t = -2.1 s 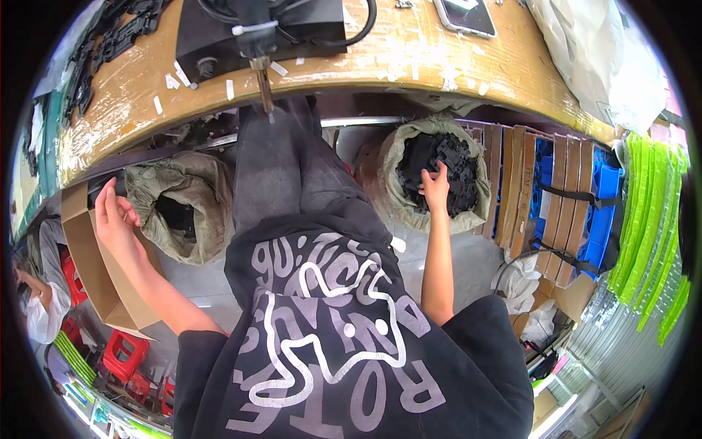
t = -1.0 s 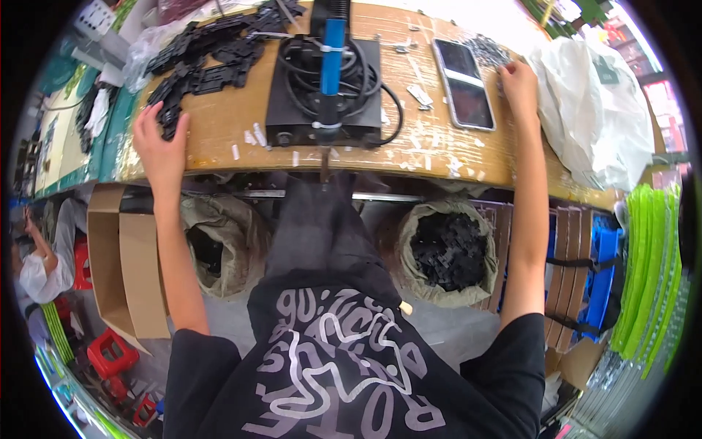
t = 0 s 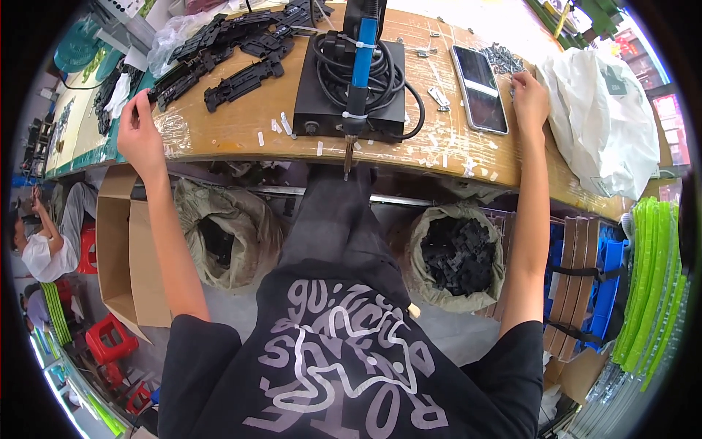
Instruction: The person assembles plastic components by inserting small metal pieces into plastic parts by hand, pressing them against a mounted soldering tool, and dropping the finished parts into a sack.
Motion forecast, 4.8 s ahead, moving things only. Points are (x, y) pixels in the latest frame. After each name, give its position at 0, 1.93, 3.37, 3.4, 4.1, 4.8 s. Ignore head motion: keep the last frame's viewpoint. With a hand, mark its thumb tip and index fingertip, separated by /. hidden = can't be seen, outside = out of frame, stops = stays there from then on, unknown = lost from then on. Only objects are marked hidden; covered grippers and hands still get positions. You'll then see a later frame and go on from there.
black plastic toy car chassis: (165, 85) (315, 225) (345, 255) stops
small silver metal piece: hidden (353, 254) (371, 240) stops
left hand: (141, 95)/(145, 90) (316, 227)/(297, 164) (356, 271)/(365, 247) (357, 271)/(365, 247) (358, 264)/(364, 237) (353, 262)/(358, 240)
right hand: (518, 80)/(518, 78) (353, 259)/(360, 242) (377, 245)/(382, 232) (377, 245)/(383, 232) (378, 244)/(378, 227) (377, 241)/(377, 229)

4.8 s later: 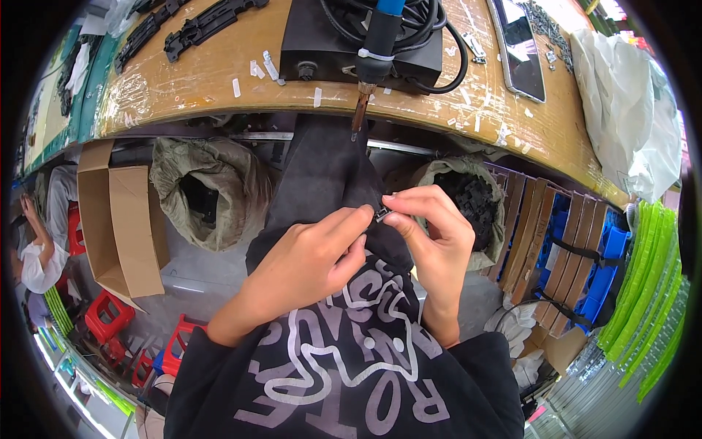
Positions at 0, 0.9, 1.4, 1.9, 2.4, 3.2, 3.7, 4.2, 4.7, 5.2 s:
black plastic toy car chassis: (356, 234) (329, 245) (343, 211) (344, 210) (344, 209) (344, 201) (344, 200) (345, 202) (354, 200) (450, 211)
left hand: (360, 242)/(367, 215) (345, 215)/(369, 209) (350, 179)/(350, 157) (352, 174)/(350, 155) (351, 175)/(349, 155) (348, 167)/(349, 146) (348, 166)/(349, 142) (351, 166)/(347, 149) (336, 174)/(327, 158) (194, 157)/(195, 150)
right hand: (391, 217)/(391, 203) (379, 204)/(375, 191) (369, 226)/(370, 184) (366, 240)/(370, 181) (366, 237)/(371, 179) (368, 225)/(371, 172) (368, 224)/(371, 172) (369, 227)/(372, 174) (368, 218)/(375, 190) (442, 214)/(455, 210)

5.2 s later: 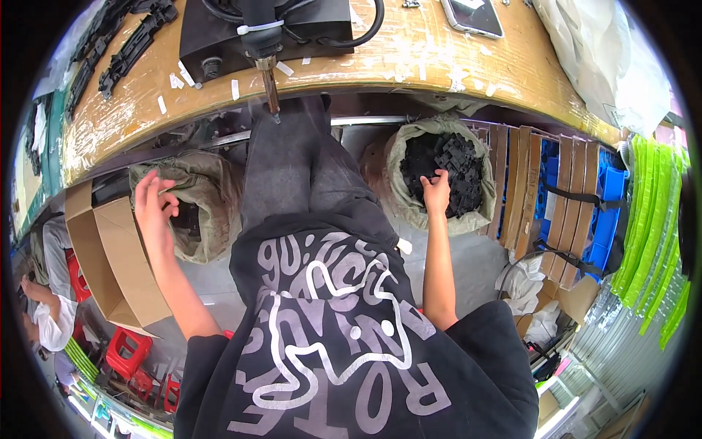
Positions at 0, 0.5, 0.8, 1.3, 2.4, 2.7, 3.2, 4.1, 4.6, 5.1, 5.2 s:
black plastic toy car chassis: (87, 70) (87, 70) (87, 70) (95, 69) (267, 234) (288, 219) (240, 205) (239, 248) (257, 262) (280, 285) (279, 269)
small silver metal piece: hidden hidden hidden hidden outside (460, 58) (361, 210) (341, 200) (337, 200) hidden hidden
left hand: (155, 181)/(156, 173) (93, 192)/(87, 187) (87, 110)/(73, 104) (90, 83)/(83, 79) (254, 251)/(303, 177) (306, 256)/(333, 192) (287, 224)/(263, 155) (303, 248)/(263, 219) (311, 258)/(274, 240) (292, 224)/(337, 221) (289, 223)/(323, 209)
right hand: (423, 180)/(437, 173) (532, 97)/(543, 90) (516, 4)/outside outside outside (465, 73)/(464, 52) (359, 216)/(369, 197) (338, 206)/(355, 191) (335, 201)/(346, 176) (331, 232)/(332, 215) (325, 214)/(323, 198)

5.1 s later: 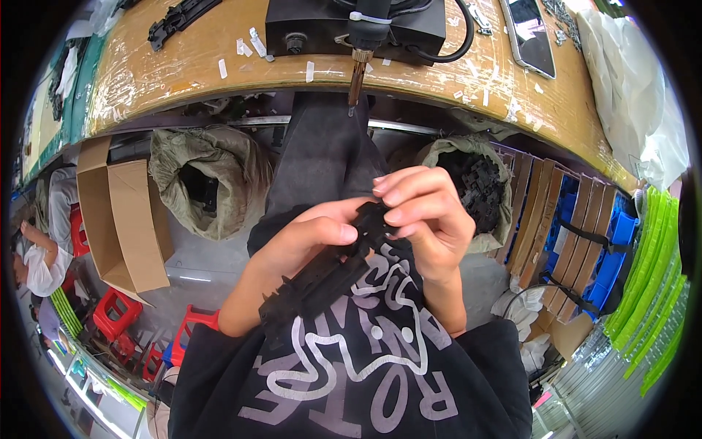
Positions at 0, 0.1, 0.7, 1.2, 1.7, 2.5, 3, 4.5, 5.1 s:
black plastic toy car chassis: (326, 274) (326, 258) (339, 184) (337, 179) (339, 177) (341, 182) (451, 192) hidden hidden
black plastic toy car chassis: (184, 16) (184, 16) (184, 16) (184, 16) (184, 16) (184, 16) (184, 16) (144, 27) (205, 148)
left hand: (350, 216)/(387, 220) (346, 214)/(376, 206) (338, 146)/(339, 129) (337, 144)/(335, 127) (338, 135)/(337, 119) (339, 144)/(340, 127) (217, 137)/(218, 131) (149, 42)/(148, 37) (212, 193)/(234, 142)
right hand: (385, 230)/(391, 213) (378, 211)/(382, 195) (350, 220)/(363, 193) (351, 211)/(362, 185) (352, 208)/(365, 179) (355, 215)/(367, 188) (439, 187)/(451, 186) (546, 10)/(548, 10) (542, 7)/(543, 8)

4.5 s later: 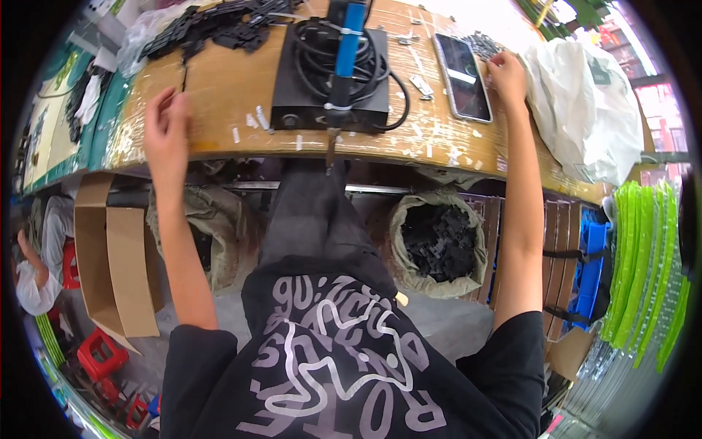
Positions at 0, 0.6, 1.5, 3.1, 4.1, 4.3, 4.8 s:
black plastic toy car chassis: (182, 86) (232, 189) (286, 223) (290, 268) (326, 245) (327, 234) (327, 233)
small silver metal piece: hidden hidden (404, 212) (361, 239) hidden hidden hidden
left hand: (181, 99)/(178, 94) (234, 223)/(248, 191) (309, 234)/(312, 194) (341, 260)/(305, 242) (328, 223)/(337, 206) (326, 208)/(331, 192) (323, 206)/(331, 187)
right hand: (491, 61)/(493, 61) (487, 59)/(489, 60) (395, 221)/(407, 208) (357, 246)/(373, 232) (357, 223)/(359, 204) (342, 247)/(347, 226) (340, 249)/(345, 226)

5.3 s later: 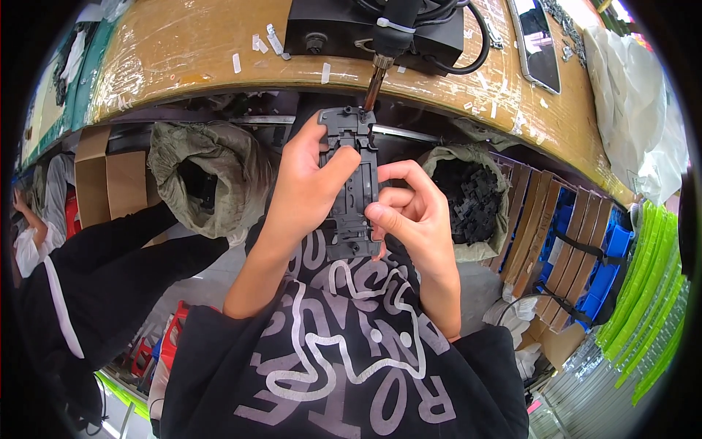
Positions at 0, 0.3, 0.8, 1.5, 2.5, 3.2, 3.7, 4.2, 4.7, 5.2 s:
black plastic toy car chassis: (350, 183) (350, 187) (355, 186) (447, 209) hidden hidden hidden hidden hidden hidden
black plastic toy car chassis: hidden hidden hidden hidden outside hidden (296, 211) (266, 240) (279, 284) (379, 301)
small silver metal piece: hidden hidden hidden hidden hidden hidden (478, 182) (402, 208) (391, 213) hidden
left hand: (350, 149)/(362, 126) (351, 156)/(362, 131) (355, 156)/(358, 134) (199, 127)/(207, 120) outside unknown

